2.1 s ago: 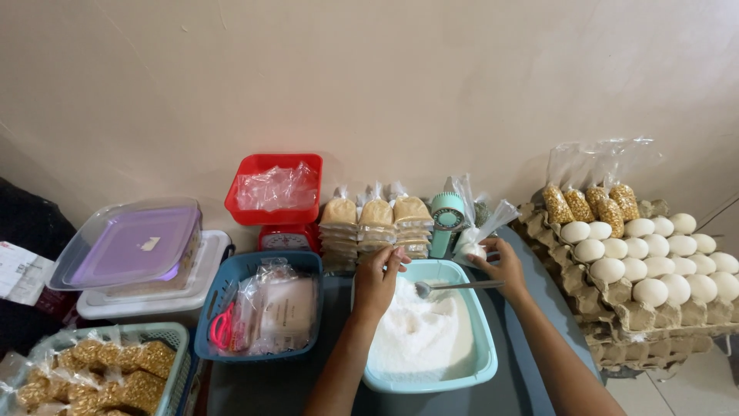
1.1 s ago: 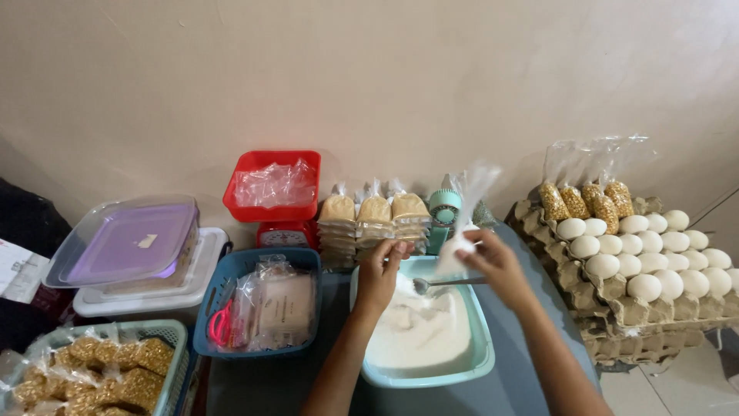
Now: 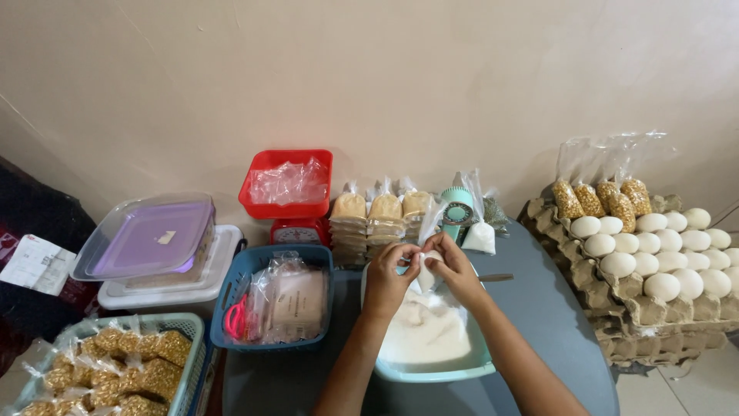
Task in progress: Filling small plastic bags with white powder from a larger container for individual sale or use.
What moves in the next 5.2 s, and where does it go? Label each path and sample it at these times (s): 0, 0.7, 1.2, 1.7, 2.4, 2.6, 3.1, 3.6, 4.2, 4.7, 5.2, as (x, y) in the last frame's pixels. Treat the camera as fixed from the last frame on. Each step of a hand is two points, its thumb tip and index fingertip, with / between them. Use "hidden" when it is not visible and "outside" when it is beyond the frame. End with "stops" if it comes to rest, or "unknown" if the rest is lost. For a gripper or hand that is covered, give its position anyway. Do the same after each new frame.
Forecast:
small clear plastic bag of white powder: (426, 270) (427, 278) (432, 274) (430, 268) (439, 276) (437, 277) (434, 280) (442, 278) (434, 285) (423, 271) (420, 272)
left hand: (418, 255)/(418, 249) (416, 261)/(418, 255) (422, 261)/(422, 255) (417, 267)/(414, 263) (423, 259)/(424, 256) (428, 262)/(427, 255) (419, 263)/(418, 258) (428, 266)/(426, 260) (421, 268)/(417, 265) (417, 264)/(413, 261) (418, 258)/(413, 258)
right hand: (425, 259)/(425, 248) (423, 264)/(423, 255) (427, 262)/(427, 254) (420, 274)/(421, 260) (436, 259)/(438, 254) (433, 259)/(434, 254) (427, 263)/(426, 256) (433, 259)/(431, 256) (426, 273)/(426, 260) (418, 273)/(419, 259) (420, 266)/(426, 259)

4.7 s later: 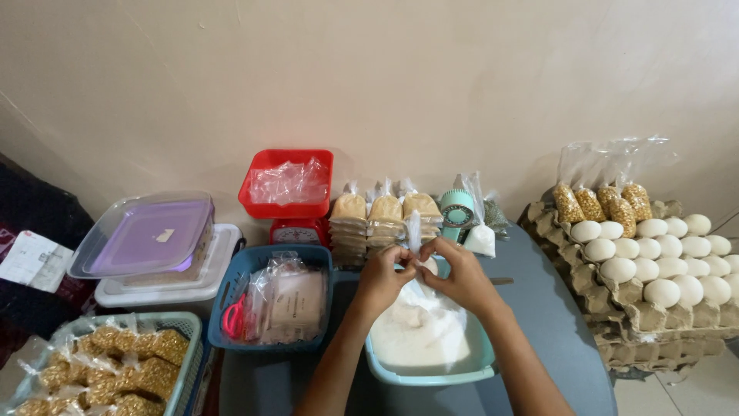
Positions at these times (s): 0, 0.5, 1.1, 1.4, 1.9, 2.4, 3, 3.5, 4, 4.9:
small clear plastic bag of white powder: (424, 272) (420, 272) (421, 277) (420, 278) (421, 277) (417, 281) (419, 278) (419, 284) (418, 275) (417, 286)
right hand: (418, 273)/(420, 259) (421, 266)/(427, 259) (424, 270)/(429, 263) (422, 270)/(428, 262) (422, 269)/(427, 261) (421, 271)/(427, 262) (424, 268)/(433, 259) (420, 270)/(425, 263) (423, 269)/(425, 256) (427, 275)/(431, 270)

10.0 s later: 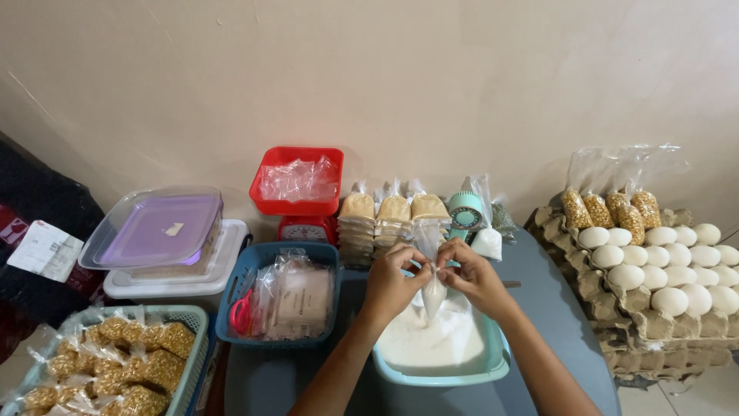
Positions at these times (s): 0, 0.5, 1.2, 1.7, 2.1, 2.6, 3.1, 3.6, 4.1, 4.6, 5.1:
small clear plastic bag of white powder: (433, 290) (428, 290) (424, 290) (423, 292) (425, 284) (425, 281) (421, 286) (417, 276) (424, 273) (418, 267) (415, 266)
left hand: (427, 269)/(425, 268) (427, 274)/(426, 270) (424, 267)/(419, 267) (423, 268)/(420, 268) (421, 265)/(418, 265) (420, 263)/(417, 264) (421, 263)/(417, 261) (410, 253)/(412, 253) (434, 257)/(432, 266) (412, 248)/(411, 248) (419, 233)/(414, 232)
right hand: (438, 272)/(439, 270) (437, 279)/(437, 274) (434, 280)/(438, 273) (430, 283)/(433, 276) (426, 276)/(430, 271) (427, 275)/(438, 272) (427, 275)/(432, 271) (448, 257)/(450, 265) (456, 199)/(451, 205) (412, 267)/(414, 243) (416, 250)/(416, 251)

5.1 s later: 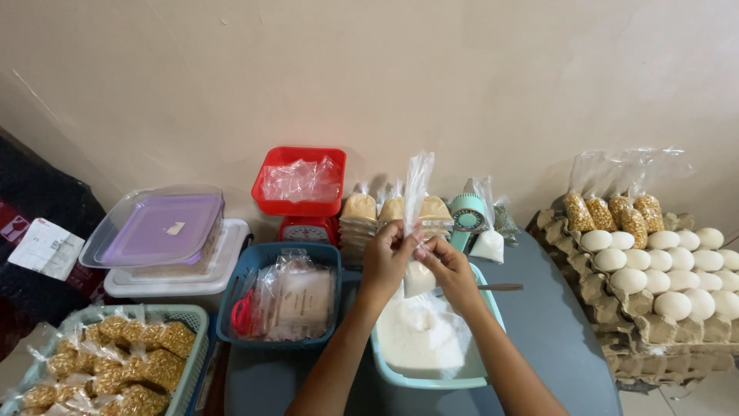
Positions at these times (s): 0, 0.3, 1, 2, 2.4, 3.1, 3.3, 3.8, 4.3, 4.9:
left hand: (422, 234)/(416, 233) (408, 215)/(411, 215) (419, 211)/(415, 192) (401, 218)/(405, 214) (420, 224)/(417, 223) (409, 219)/(412, 218) (404, 217)/(404, 214) (422, 238)/(413, 219) (412, 254)/(409, 252) (405, 249)/(401, 239)
right hand: (418, 251)/(418, 252) (416, 256)/(423, 251) (435, 207)/(432, 204) (435, 235)/(433, 231) (428, 230)/(427, 230) (442, 223)/(436, 217) (432, 239)/(431, 236) (436, 236)/(434, 225) (437, 236)/(432, 224) (417, 252)/(417, 237)

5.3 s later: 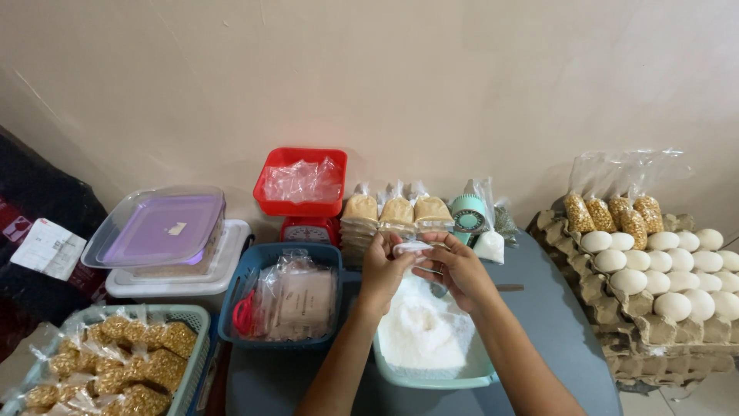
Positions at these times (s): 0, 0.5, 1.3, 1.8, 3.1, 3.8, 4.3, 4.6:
small clear plastic bag of white powder: (411, 257) (411, 259) (408, 265) (401, 263) (381, 267) (385, 260) (393, 261) (394, 260)
metal spoon: (507, 287) (507, 287) (507, 287) (507, 287) (507, 287) (470, 279) (461, 287) (465, 283)
left hand: (419, 253)/(401, 243) (401, 258)/(398, 258) (411, 265)/(400, 250) (392, 259)/(401, 259) (377, 259)/(384, 248) (387, 260)/(382, 249) (398, 263)/(393, 250) (395, 263)/(392, 248)
right hand: (423, 251)/(422, 236) (409, 260)/(419, 242) (418, 256)/(419, 240) (409, 253)/(407, 241) (405, 281)/(409, 237) (502, 266)/(488, 273) (480, 278)/(470, 283) (496, 274)/(479, 279)

